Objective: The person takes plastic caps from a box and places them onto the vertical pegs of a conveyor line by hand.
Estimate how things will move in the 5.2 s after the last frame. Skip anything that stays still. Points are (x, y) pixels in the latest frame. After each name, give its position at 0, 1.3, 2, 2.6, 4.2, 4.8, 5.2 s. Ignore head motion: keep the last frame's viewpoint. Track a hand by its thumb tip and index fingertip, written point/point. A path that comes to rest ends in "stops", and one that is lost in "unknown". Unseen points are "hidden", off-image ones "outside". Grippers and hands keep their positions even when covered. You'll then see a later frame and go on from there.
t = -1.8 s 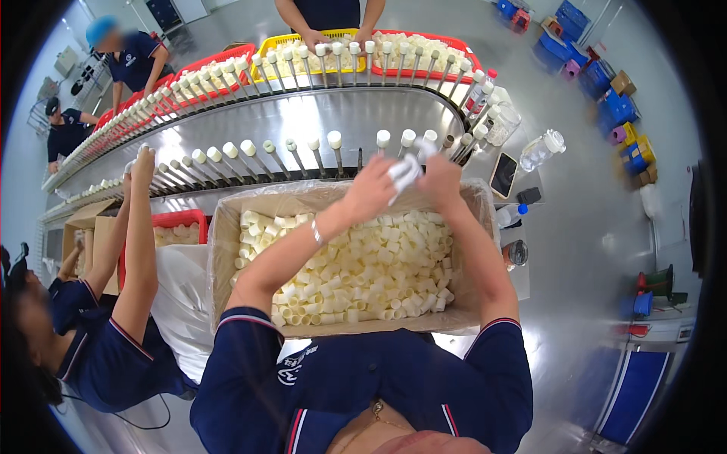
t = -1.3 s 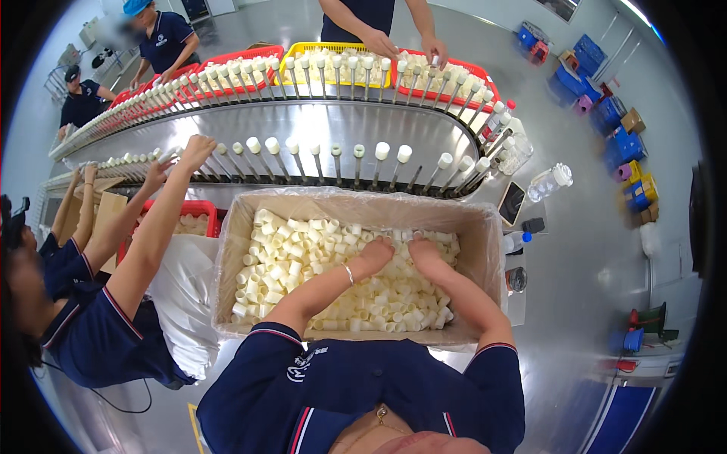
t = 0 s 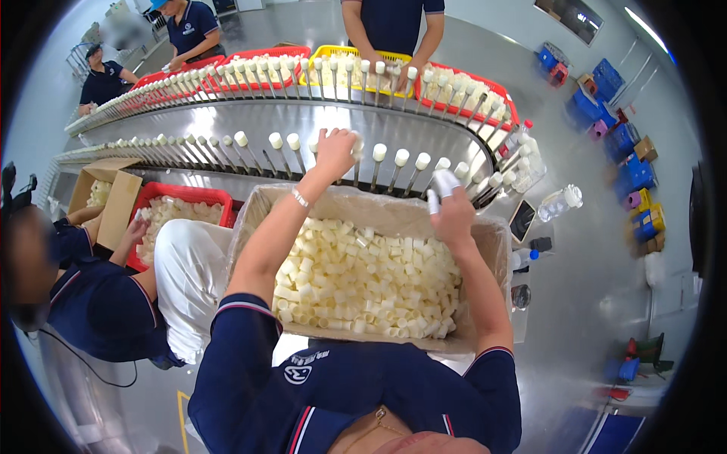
white plastic cap: hidden (378, 154) (353, 144) hidden hidden hidden hidden
white plastic cap: hidden (336, 242) (296, 207) (300, 149) hidden hidden hidden
white plastic cap: hidden hidden hidden hidden (345, 232) (358, 146) hidden
white plastic cap: hidden hidden hidden hidden (319, 221) (331, 145) (374, 152)
left hand: (357, 154)/(356, 141) (340, 253)/(342, 236) (306, 214)/(300, 199) (310, 153)/(303, 141) (313, 237)/(319, 223) (328, 153)/(330, 140) (360, 156)/(363, 151)
right hand: (434, 192)/(440, 174) (367, 164)/(373, 150) (365, 154)/(359, 147) (373, 162)/(378, 147) (345, 238)/(342, 223) (363, 152)/(362, 149) (348, 237)/(347, 232)

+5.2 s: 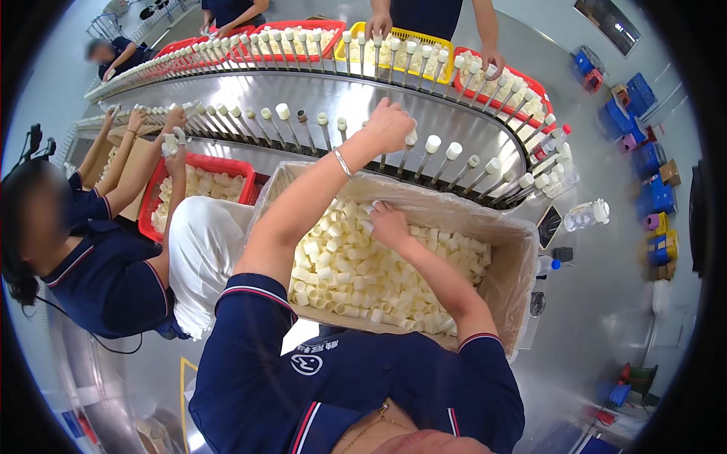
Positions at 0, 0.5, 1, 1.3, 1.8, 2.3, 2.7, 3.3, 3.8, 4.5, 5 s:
white plastic cap: hidden (383, 212) (431, 143) (453, 152) (490, 164) hidden hidden hidden hidden hidden hidden
white plastic cap: hidden hidden (354, 213) (349, 142) (403, 132) hidden hidden hidden hidden hidden hidden
white plastic cap: hidden hidden hidden hidden hidden hidden (372, 233) (441, 142) hidden hidden hidden
white plastic cap: hidden hidden hidden hidden hidden hidden hidden (325, 140) (367, 118) hidden hidden
white plastic cap: hidden hidden hidden hidden hidden hidden hidden hidden hidden (381, 219) (404, 132)
left hand: (394, 140)/(398, 134) (336, 231)/(340, 225) (356, 223)/(357, 214) (358, 149)/(354, 139) (397, 137)/(405, 128) (376, 206)/(388, 197) (337, 233)/(341, 227) (338, 146)/(330, 130) (370, 136)/(367, 124) (341, 231)/(348, 225) (335, 144)/(332, 126)
right hand: (373, 222)/(372, 217) (380, 221)/(380, 203) (429, 149)/(433, 137) (450, 162)/(459, 152) (482, 167)/(496, 163) (383, 232)/(384, 226) (373, 238)/(372, 226) (446, 156)/(445, 148) (415, 201)/(416, 193) (377, 225)/(377, 215) (411, 143)/(410, 139)

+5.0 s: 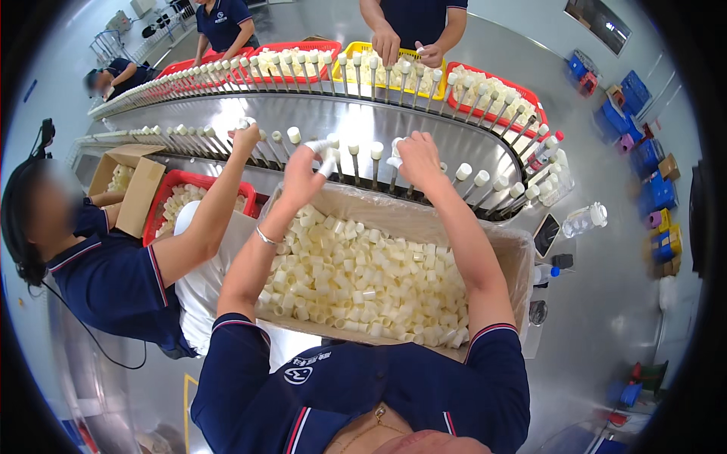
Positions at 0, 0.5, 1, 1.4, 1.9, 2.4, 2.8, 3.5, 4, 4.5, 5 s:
white plastic cap: (326, 152) (352, 139) hidden hidden hidden hidden hidden hidden hidden hidden hidden
white plastic cap: hidden hidden hidden (388, 241) (421, 170) (444, 165) hidden hidden hidden hidden hidden
white plastic cap: hidden hidden hidden (350, 231) (334, 156) (306, 143) hidden hidden hidden hidden hidden
white plastic cap: hidden hidden hidden hidden hidden hidden hidden hidden (401, 181) (438, 158) hidden
white plastic cap: hidden hidden hidden hidden hidden hidden hidden hidden (360, 219) (419, 154) (465, 167)
left hand: (331, 163)/(328, 146) (344, 150)/(349, 143) (333, 230)/(329, 225) (350, 237)/(353, 228) (336, 164)/(338, 148) (313, 153)/(311, 138) (342, 148)/(349, 139) (355, 239)/(357, 234) (361, 228)/(369, 215) (416, 163)/(418, 153) (455, 178)/(460, 169)
right hand: (405, 160)/(404, 156) (401, 193)/(406, 186) (376, 242)/(380, 236) (385, 248)/(387, 235) (413, 182)/(418, 165) (445, 173)/(448, 162) (406, 213)/(406, 205) (377, 245)/(377, 236) (400, 190)/(398, 176) (435, 170)/(436, 164) (387, 270)/(389, 258)

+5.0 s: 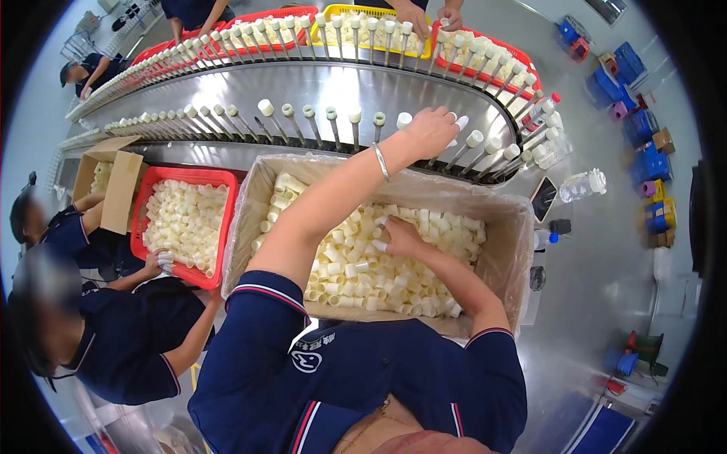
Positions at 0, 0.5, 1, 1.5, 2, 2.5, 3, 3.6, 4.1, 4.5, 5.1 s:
white plastic cap: hidden hidden hidden (342, 212) (296, 122) (338, 105) hidden hidden hidden hidden hidden
white plastic cap: hidden hidden hidden hidden hidden (395, 175) (439, 119) hidden hidden hidden hidden
white plastic cap: hidden hidden hidden hidden hidden hidden hidden hidden (328, 127) (378, 113) hidden
white plastic cap: hidden hidden hidden hidden hidden hidden hidden hidden hidden (402, 177) (461, 130)
left hand: (446, 141)/(451, 130) (424, 194)/(434, 177) (331, 229)/(340, 217) (348, 225)/(348, 207) (307, 128)/(301, 113) (338, 121)/(341, 105) (334, 208)/(343, 195) (350, 215)/(356, 207) (338, 136)/(336, 121) (371, 125)/(374, 109) (346, 219)/(354, 215)
right hand: (379, 240)/(380, 227) (402, 213)/(396, 207) (404, 129)/(409, 116) (393, 203)/(386, 193) (386, 220)/(385, 213) (387, 186)/(385, 165) (440, 133)/(444, 126) (381, 219)/(379, 209) (372, 223)/(372, 212) (399, 183)/(396, 162) (459, 136)/(463, 131)

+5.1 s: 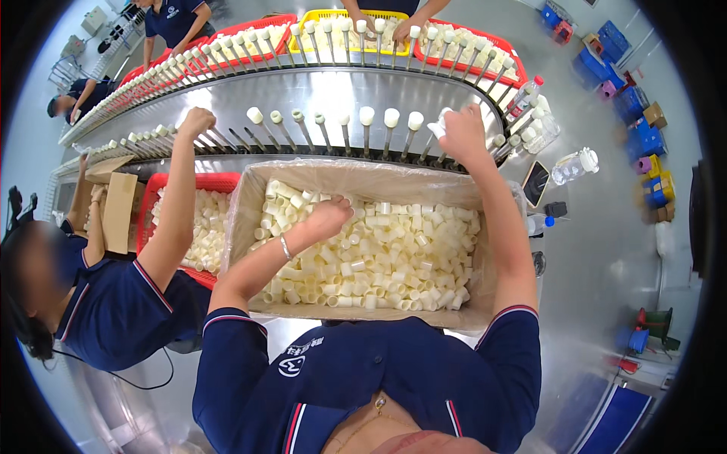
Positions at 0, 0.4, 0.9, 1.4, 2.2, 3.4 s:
white plastic cap: (443, 121) (475, 117) hidden hidden hidden hidden
white plastic cap: hidden hidden hidden (373, 208) (503, 139) hidden
left hand: (339, 220)/(345, 216) (348, 214)/(348, 211) (337, 217)/(343, 206) (381, 130)/(386, 114) (389, 206)/(402, 199) (290, 141)/(288, 124)
right hand: (442, 128)/(446, 122) (458, 134)/(468, 127) (367, 253)/(371, 245) (375, 217)/(371, 203) (497, 140)/(508, 141) (406, 233)/(405, 222)

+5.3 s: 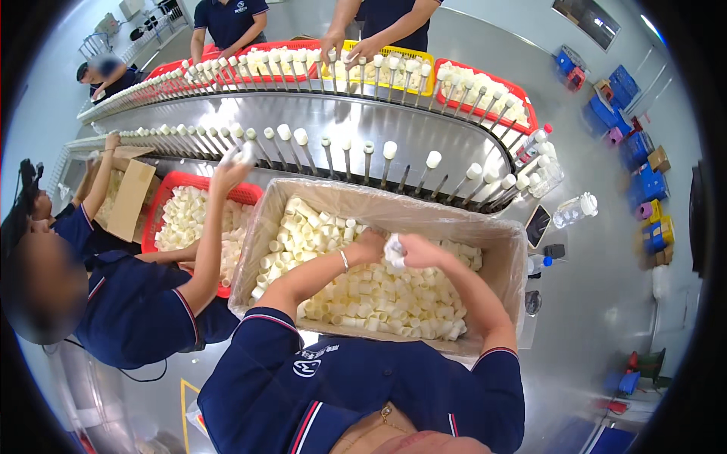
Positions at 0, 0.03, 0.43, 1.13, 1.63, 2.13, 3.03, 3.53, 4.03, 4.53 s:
white plastic cap: (394, 250) (394, 240) (405, 148) hidden hidden hidden hidden hidden hidden hidden
white plastic cap: hidden hidden hidden hidden (421, 193) (371, 137) hidden hidden hidden hidden
white plastic cap: hidden hidden hidden hidden hidden (358, 206) (368, 137) (421, 149) hidden hidden
white plastic cap: hidden hidden hidden hidden hidden hidden hidden hidden (422, 217) (389, 144)
left hand: (375, 253)/(382, 246) (377, 253)/(383, 246) (369, 259)/(378, 253) (390, 233)/(391, 221) (368, 278)/(375, 273) (353, 205)/(371, 205) (369, 150)/(374, 130) (411, 158)/(416, 151) (388, 227)/(397, 205) (349, 274)/(353, 271)
right hand: (398, 257)/(394, 242) (396, 252)/(390, 237) (407, 156)/(411, 147) (387, 246)/(382, 224) (412, 197)/(412, 182) (377, 148)/(374, 142) (401, 279)/(395, 272) (393, 265)/(385, 254) (432, 213)/(410, 213) (395, 149)/(395, 145)

